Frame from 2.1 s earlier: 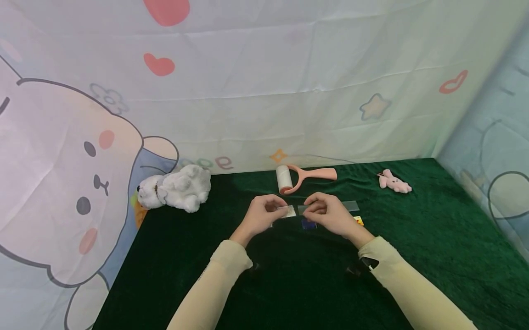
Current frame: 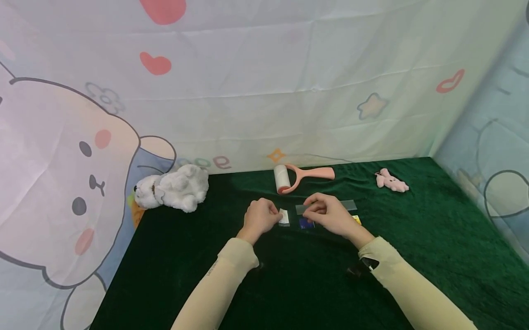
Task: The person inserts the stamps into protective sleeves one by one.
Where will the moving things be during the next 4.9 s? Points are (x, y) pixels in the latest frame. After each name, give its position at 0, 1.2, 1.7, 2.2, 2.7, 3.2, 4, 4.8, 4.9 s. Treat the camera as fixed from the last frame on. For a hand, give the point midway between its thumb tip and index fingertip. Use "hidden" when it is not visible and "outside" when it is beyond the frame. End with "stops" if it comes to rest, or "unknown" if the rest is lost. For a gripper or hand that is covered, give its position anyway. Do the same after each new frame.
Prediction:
left hand: (277, 212) (278, 212) (279, 210) (284, 204) (289, 203) (289, 203) (291, 203) stops
right hand: (300, 206) (301, 206) (302, 207) (304, 208) (303, 213) (303, 215) stops

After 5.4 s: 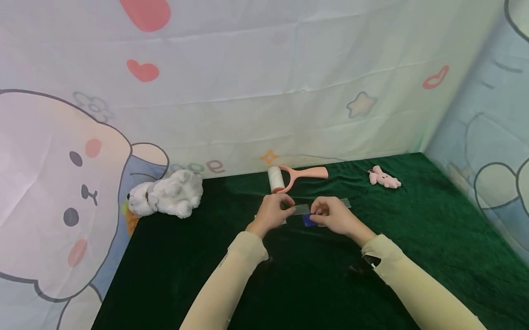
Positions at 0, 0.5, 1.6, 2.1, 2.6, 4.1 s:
dark blue stamp: (310, 221) (311, 218) (313, 217) (313, 214) (311, 207) (307, 206)
right hand: (306, 212) (308, 210) (313, 211) (314, 208) (312, 204) (308, 202)

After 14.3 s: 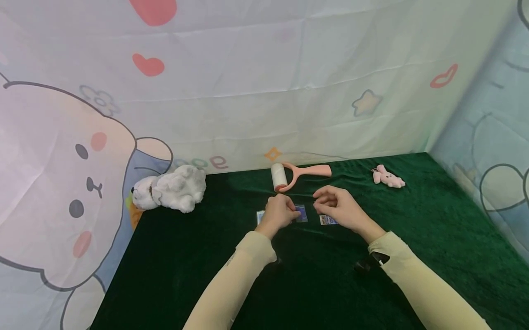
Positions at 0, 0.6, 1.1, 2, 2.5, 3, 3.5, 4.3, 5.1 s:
multicolored picture stamp: (328, 220) (328, 220) (328, 220) (328, 220) (328, 220) (328, 220) (330, 222) (331, 218) (335, 209)
left hand: (294, 210) (293, 210) (293, 205) (300, 203) (305, 204) (306, 204) (307, 204) (311, 202) (317, 199)
right hand: (310, 198) (310, 199) (310, 199) (323, 207) (325, 213) (325, 215) (326, 215) (328, 211) (332, 206)

